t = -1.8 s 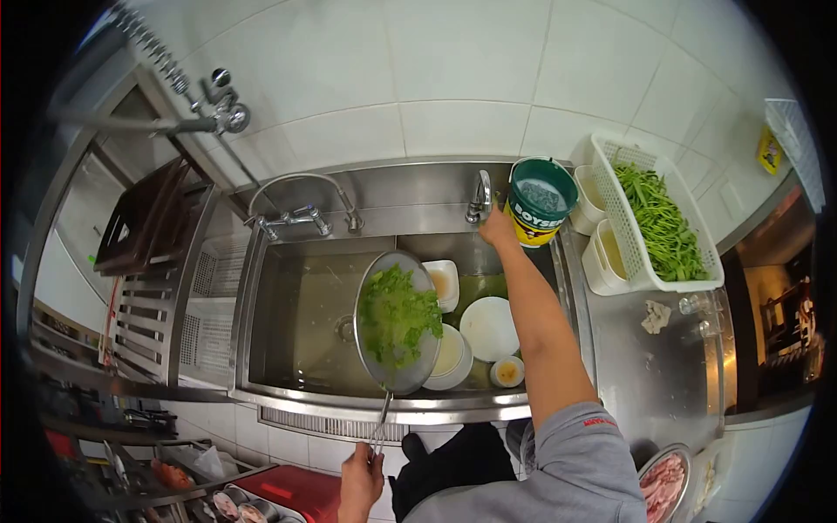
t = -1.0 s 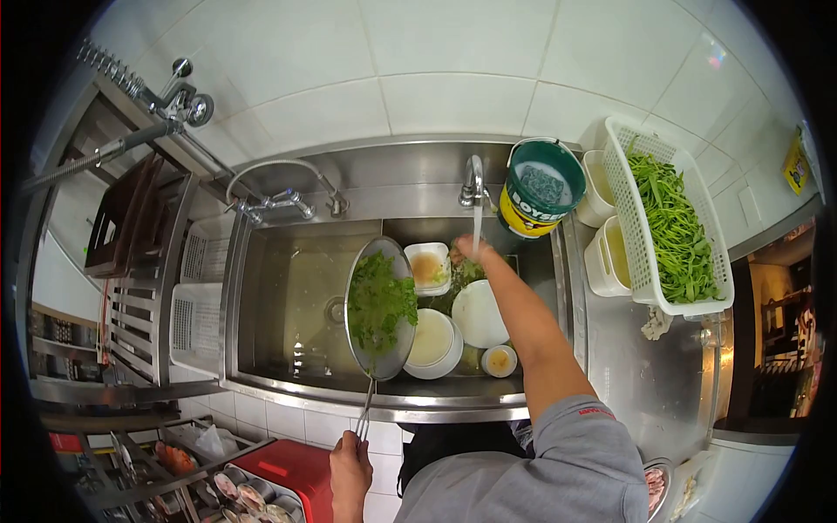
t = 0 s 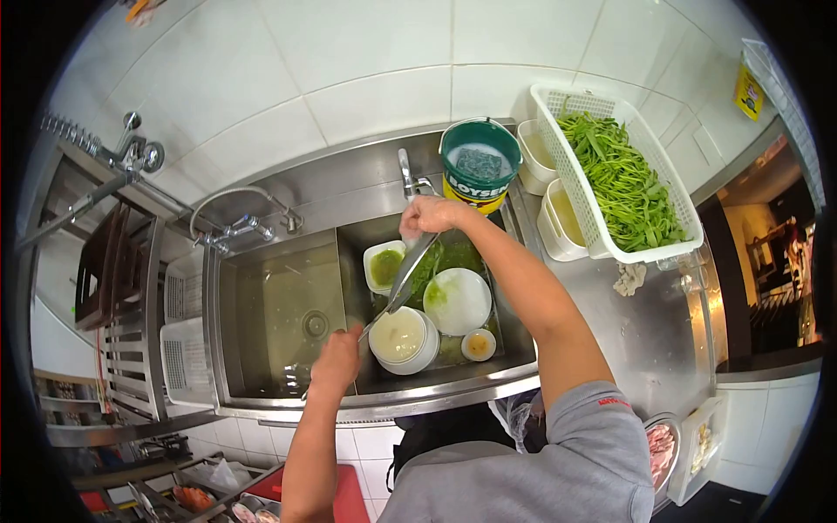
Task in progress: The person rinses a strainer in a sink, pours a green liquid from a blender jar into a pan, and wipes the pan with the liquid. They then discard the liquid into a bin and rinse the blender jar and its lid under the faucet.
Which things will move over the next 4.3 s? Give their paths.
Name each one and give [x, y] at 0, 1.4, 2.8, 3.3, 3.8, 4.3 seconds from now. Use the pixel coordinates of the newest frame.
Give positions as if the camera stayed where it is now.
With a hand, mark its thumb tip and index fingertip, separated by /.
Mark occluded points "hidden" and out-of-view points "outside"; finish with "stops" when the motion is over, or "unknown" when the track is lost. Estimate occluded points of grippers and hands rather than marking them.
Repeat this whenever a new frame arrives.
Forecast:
left hand: [352, 352]/[356, 337] [341, 333]/[344, 318] [365, 366]/[363, 370] [378, 342]/[378, 348] [380, 337]/[380, 345] [380, 354]/[380, 354]
right hand: [409, 225]/[412, 233] [397, 234]/[399, 245] [391, 193]/[392, 201] [393, 215]/[393, 225] [389, 215]/[393, 224] [415, 215]/[411, 218]

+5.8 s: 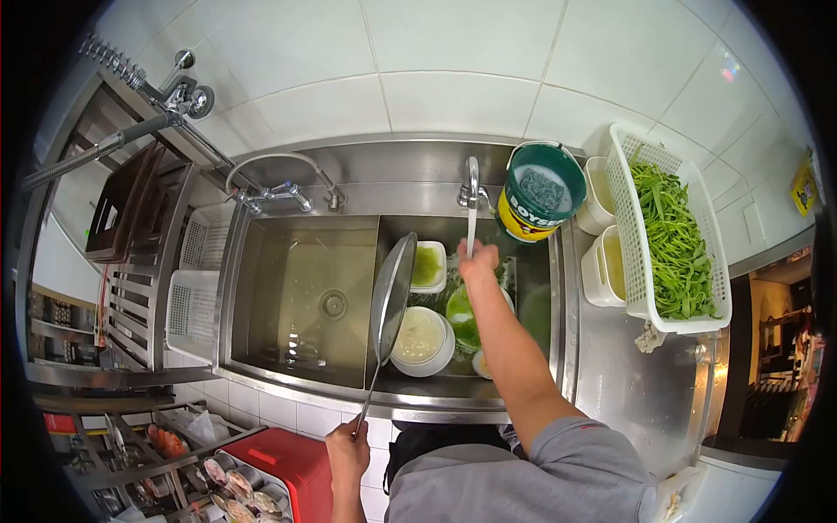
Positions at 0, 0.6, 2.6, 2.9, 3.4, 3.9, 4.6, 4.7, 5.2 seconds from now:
metal mesh strainer with wire handle: [394, 298] [397, 294] outside outside outside outside outside outside outside
left hand: [362, 423]/[362, 429] [364, 417]/[365, 426] outside outside outside outside outside outside outside
right hand: [490, 243]/[477, 236] [506, 229]/[493, 212] [293, 460]/[303, 456] outside outside unknown

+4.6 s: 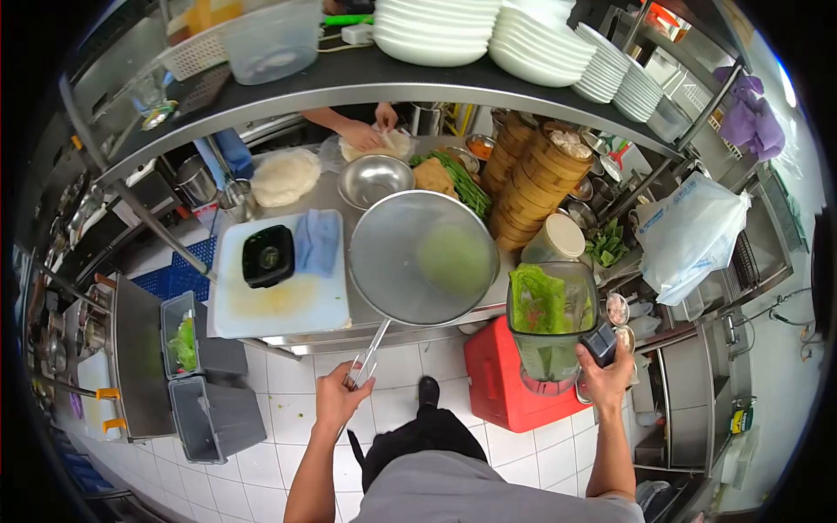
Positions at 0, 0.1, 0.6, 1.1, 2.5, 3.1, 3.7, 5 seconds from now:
metal mesh strainer with wire handle: [422, 258] [442, 253] [449, 246] [447, 245] [444, 245] [438, 246] [431, 241] [441, 242]
clear blender jar with black handle: [552, 323] [554, 312] [529, 288] [520, 289] [522, 267] [511, 240] [507, 234] [522, 261]
green vegetable pulp: [538, 301] [541, 293] [502, 262] [483, 259] [455, 257] [447, 255] [439, 249] [448, 251]
left hand: [372, 385]/[360, 371] [390, 370]/[378, 358] [394, 344]/[385, 331] [384, 340]/[378, 326] [387, 342]/[379, 330] [387, 342]/[379, 331] [382, 343]/[373, 332] [393, 348]/[383, 338]
right hand: [577, 348]/[591, 339] [582, 329]/[596, 319] [529, 260]/[554, 250] [508, 247]/[527, 230] [481, 224]/[504, 203] [455, 205]/[480, 193] [450, 206]/[474, 190] [479, 221]/[504, 195]

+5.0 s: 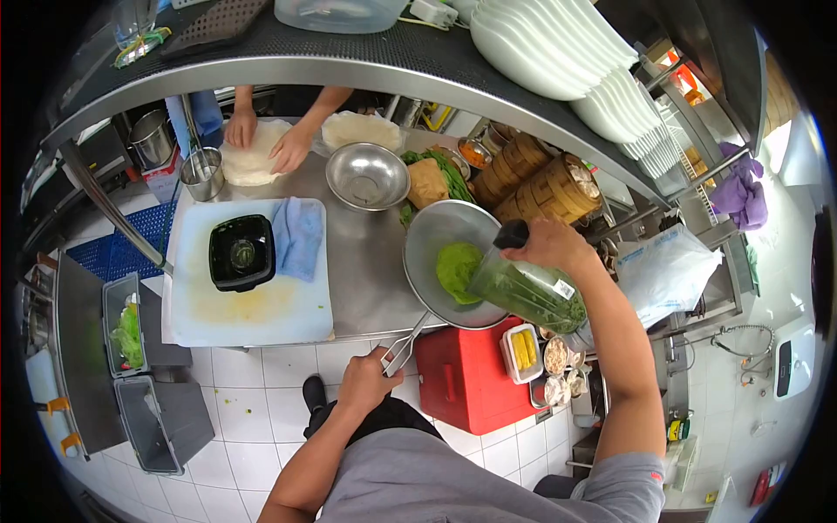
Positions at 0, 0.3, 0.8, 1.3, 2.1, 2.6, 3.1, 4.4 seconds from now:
metal mesh strainer with wire handle: [458, 264] [457, 261] [462, 261] [431, 245] [470, 268] [463, 256] [462, 261] [455, 259]
clear blender jar with black handle: [530, 290] [541, 291] [546, 325] [498, 254] [364, 218] [374, 216] stops
green vegetable pulp: [459, 272] [461, 271] [464, 269] [467, 272] [470, 275] [456, 259] [461, 263] [457, 253]
right hand: [511, 254]/[532, 228] [534, 250]/[553, 229] [590, 323]/[596, 327] [590, 305]/[582, 322] [383, 248]/[402, 255] [454, 260]/[472, 236] [441, 264]/[447, 238] [443, 261]/[453, 231]

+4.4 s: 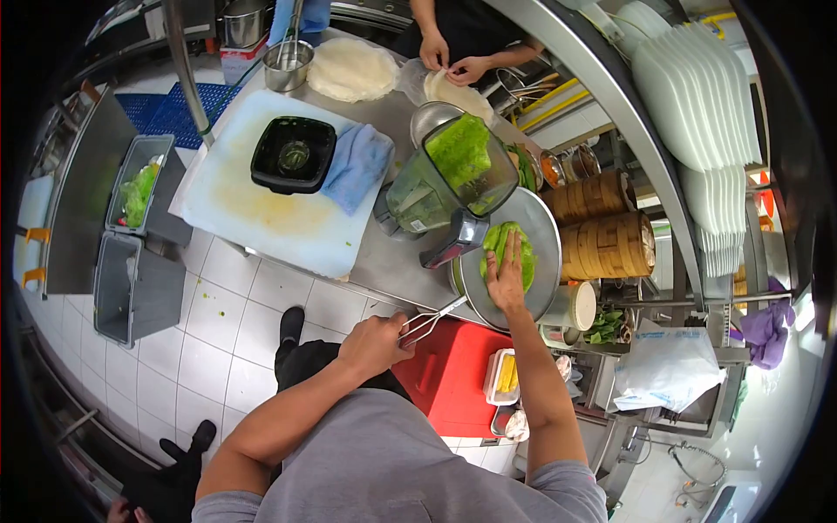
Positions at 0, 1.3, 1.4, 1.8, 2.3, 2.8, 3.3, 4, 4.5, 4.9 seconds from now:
metal mesh strainer with wire handle: [510, 259] [485, 283] [481, 286] [471, 290] [475, 289] [501, 277] [506, 271] [503, 275] stops
left hand: [409, 346]/[397, 333] [411, 368]/[403, 347] [410, 369]/[403, 348] [412, 370]/[407, 357] [416, 374]/[408, 356] [417, 367]/[404, 352] [411, 363]/[398, 350] [409, 365]/[398, 352] stops
right hand: [491, 255]/[513, 232] [496, 255]/[509, 234] [496, 255]/[508, 238] [498, 252]/[512, 240] [494, 254]/[505, 240] [517, 261]/[521, 236] [497, 262]/[513, 236] [502, 267]/[508, 258] [488, 261]/[499, 237] [486, 265]/[497, 248]

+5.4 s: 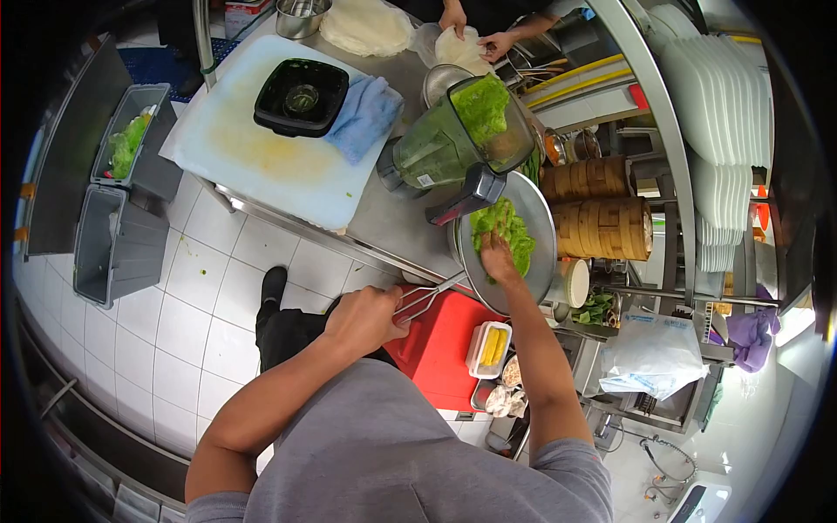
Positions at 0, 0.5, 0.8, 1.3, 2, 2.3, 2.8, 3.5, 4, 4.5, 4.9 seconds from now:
metal mesh strainer with wire handle: [507, 243] [514, 236] [516, 236] [522, 240] [515, 239] [517, 240] [519, 242] [488, 250] [495, 248] [502, 246] [516, 245]
green vegetable pulp: [504, 235] [504, 230] [509, 230] [517, 232] [511, 234] [511, 231] [526, 229] [525, 231] [515, 238] [497, 240] [513, 237]
right hand: [485, 236]/[488, 228] [521, 222]/[524, 214] [521, 236]/[533, 216] [497, 225]/[518, 203] [490, 231]/[502, 220] [521, 215]/[531, 199] [508, 223]/[514, 216] [507, 223]/[512, 224] [501, 223]/[508, 213] [530, 233]/[536, 216] [513, 232]/[531, 214]

